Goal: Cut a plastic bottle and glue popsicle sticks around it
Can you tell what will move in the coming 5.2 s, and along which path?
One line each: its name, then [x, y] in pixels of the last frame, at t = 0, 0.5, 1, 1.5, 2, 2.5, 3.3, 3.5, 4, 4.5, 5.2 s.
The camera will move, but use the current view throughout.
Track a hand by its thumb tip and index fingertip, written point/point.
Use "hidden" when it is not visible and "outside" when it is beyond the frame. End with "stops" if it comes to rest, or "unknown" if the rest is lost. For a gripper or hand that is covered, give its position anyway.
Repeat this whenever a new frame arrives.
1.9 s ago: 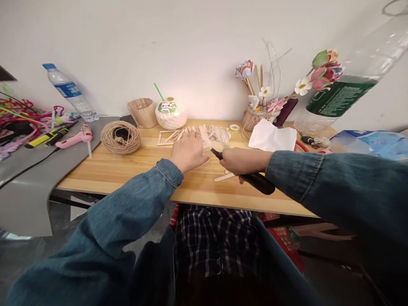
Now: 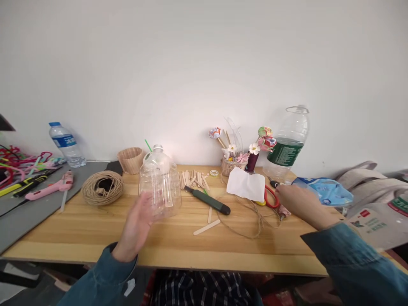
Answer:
clear plastic bottle: [159, 187] [172, 187] [171, 185] [177, 190] [177, 187] [179, 189] [212, 166] [205, 168] [209, 162] [210, 171] [219, 190]
red and yellow scissors: [269, 197] [272, 192] [274, 188] [272, 160] [259, 156] [275, 220] [233, 177] [245, 176] [256, 201] [265, 212] [250, 216]
white paper tissue: [246, 184] [249, 187] [253, 189] [254, 185] [244, 187] [245, 211] [230, 213] [219, 207] [200, 191] stops
left hand: [147, 190]/[157, 191] [169, 204]/[167, 183] [175, 205]/[159, 176] [168, 198]/[162, 186] [164, 196]/[168, 188] [167, 198]/[170, 189] [201, 174]/[212, 175] [200, 173]/[201, 171] [198, 173]/[195, 160] [198, 177]/[195, 167] [206, 191]/[203, 184]

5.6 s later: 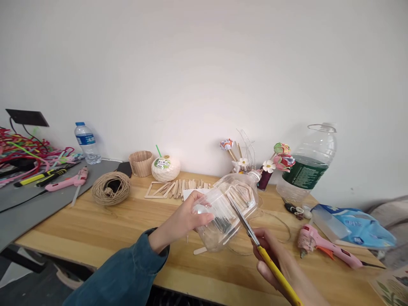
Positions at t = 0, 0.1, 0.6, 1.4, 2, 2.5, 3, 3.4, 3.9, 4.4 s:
clear plastic bottle: [224, 212] [224, 213] [222, 214] [219, 216] [219, 219] [221, 221] [200, 214] [173, 205] [151, 209] [149, 206]
red and yellow scissors: [258, 247] [258, 246] [258, 251] [258, 248] [256, 247] [253, 240] [229, 226] [208, 227] [216, 211] [215, 208]
left hand: [215, 214]/[210, 205] [214, 214]/[210, 205] [211, 216]/[206, 205] [210, 220]/[203, 208] [213, 231]/[206, 204] [216, 233]/[208, 209] [194, 220]/[188, 197] [170, 229]/[166, 189] [138, 221]/[139, 194] [141, 219]/[140, 189]
right hand: [251, 257]/[247, 241] [250, 258]/[249, 244] [246, 262]/[249, 247] [246, 263]/[247, 248] [247, 261]/[246, 246] [242, 255]/[243, 230] [218, 235]/[226, 227] [197, 241]/[211, 237] [209, 204]/[209, 221] [200, 216]/[204, 201]

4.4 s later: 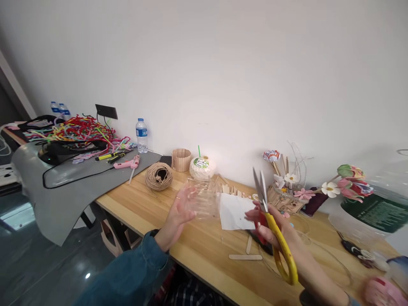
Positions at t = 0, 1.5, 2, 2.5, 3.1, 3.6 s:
clear plastic bottle: [200, 201] hidden hidden [270, 242] [235, 222] [229, 221]
red and yellow scissors: [269, 221] hidden hidden [316, 261] [291, 256] [300, 254]
left hand: [196, 210]/[191, 184] [110, 249]/[110, 253] outside/[79, 305] outside/[197, 282] [228, 235]/[226, 209] [221, 232]/[215, 207]

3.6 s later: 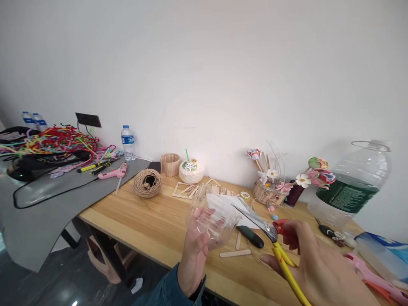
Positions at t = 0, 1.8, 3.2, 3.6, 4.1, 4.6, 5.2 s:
clear plastic bottle: [214, 218] [216, 227] [221, 233] [222, 203] [230, 192] [230, 193] [231, 196]
red and yellow scissors: [277, 241] hidden hidden [261, 225] [259, 208] [261, 211] [263, 214]
left hand: [205, 230]/[202, 207] [202, 224]/[199, 208] [217, 237]/[209, 213] [221, 205]/[217, 191] [229, 191]/[224, 185] [228, 190]/[221, 187] [231, 199]/[220, 188]

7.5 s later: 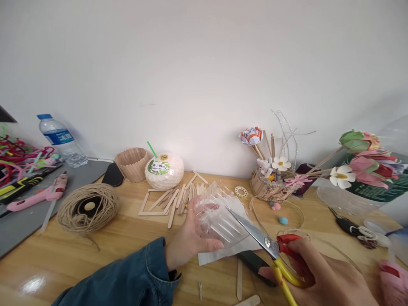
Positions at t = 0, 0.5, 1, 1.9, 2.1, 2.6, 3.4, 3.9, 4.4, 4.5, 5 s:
clear plastic bottle: [218, 218] [218, 218] [214, 210] [213, 211] [208, 204] [210, 207] [213, 207] [231, 227] [224, 213] stops
red and yellow scissors: [277, 252] [274, 252] [271, 248] [279, 244] [280, 244] [269, 247] [278, 249] [286, 244] [318, 238] [299, 234] [280, 237]
left hand: [220, 246]/[203, 197] [226, 245]/[202, 199] [223, 234]/[194, 193] [221, 233]/[193, 196] [217, 226]/[186, 192] [220, 229]/[191, 194] [218, 227]/[190, 193] [234, 261]/[207, 201] [204, 213]/[214, 198] [201, 212]/[212, 195] [207, 215]/[210, 192]

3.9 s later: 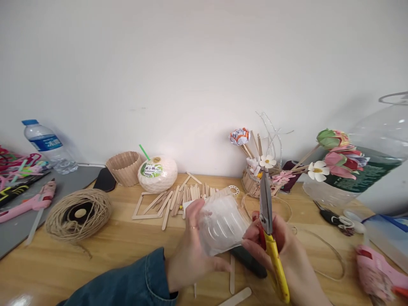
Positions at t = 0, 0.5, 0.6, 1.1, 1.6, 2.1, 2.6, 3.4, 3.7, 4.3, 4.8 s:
clear plastic bottle: [221, 223] [215, 210] [214, 208] [213, 209] [214, 214] [212, 213] [210, 212] [197, 204] [197, 201] [199, 206] [202, 208]
red and yellow scissors: [269, 234] [297, 227] [282, 225] [267, 230] [260, 234] [261, 236] [257, 235] [261, 239] [259, 235] [256, 238] [255, 236]
left hand: [224, 255]/[199, 200] [194, 211]/[206, 197] [192, 210]/[203, 195] [198, 213]/[202, 192] [200, 218]/[205, 195] [200, 221]/[203, 195] [212, 233]/[197, 193] [209, 230]/[179, 188] [209, 227]/[175, 187] [213, 230]/[178, 189] [213, 231]/[183, 195]
right hand: [241, 235]/[253, 227] [272, 234]/[279, 221] [267, 234]/[277, 222] [254, 241]/[266, 230] [255, 242]/[271, 244] [253, 241]/[275, 250] [245, 249]/[262, 242] [248, 250]/[273, 255] [247, 246]/[267, 243] [250, 246]/[267, 250] [244, 250]/[260, 245]

